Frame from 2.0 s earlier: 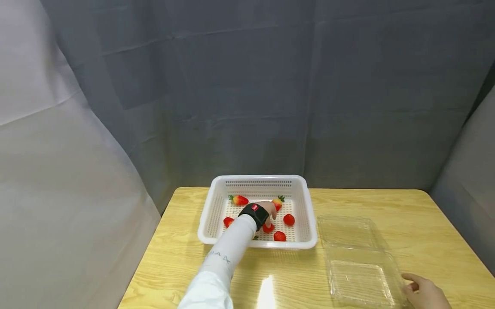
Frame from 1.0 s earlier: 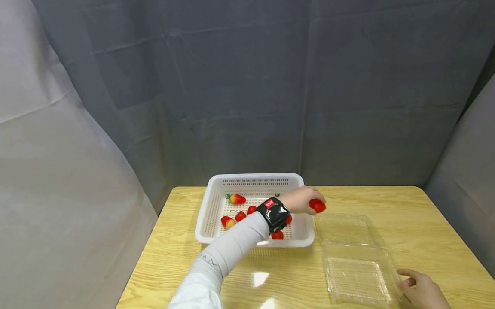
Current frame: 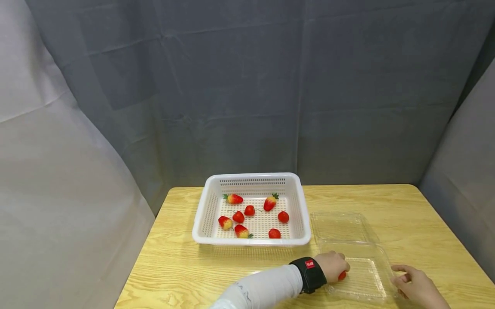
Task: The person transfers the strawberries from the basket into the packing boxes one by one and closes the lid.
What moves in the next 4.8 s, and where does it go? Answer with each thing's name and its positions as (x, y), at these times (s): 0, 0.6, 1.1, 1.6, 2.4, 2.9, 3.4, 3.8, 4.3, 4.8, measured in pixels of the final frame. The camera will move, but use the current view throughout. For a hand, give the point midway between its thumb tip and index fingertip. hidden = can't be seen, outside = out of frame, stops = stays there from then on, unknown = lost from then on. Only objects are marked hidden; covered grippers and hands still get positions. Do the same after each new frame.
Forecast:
round red fruit: (342, 275) (334, 268) stops
round red fruit: (283, 217) (283, 217) (283, 217) (285, 211) (359, 278) (350, 286) (358, 284) stops
round red fruit: (275, 233) (275, 233) (275, 233) (275, 233) (275, 233) (275, 233) (275, 233) (275, 233) (277, 234) (319, 213)
left hand: (347, 272) (311, 202) (293, 216) (294, 207) (366, 277) (356, 285) (317, 215) (286, 230) (283, 233) (327, 215)

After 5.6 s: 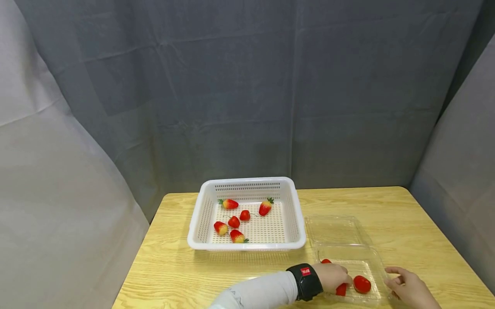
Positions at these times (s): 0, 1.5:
round red fruit: (341, 289) (331, 286)

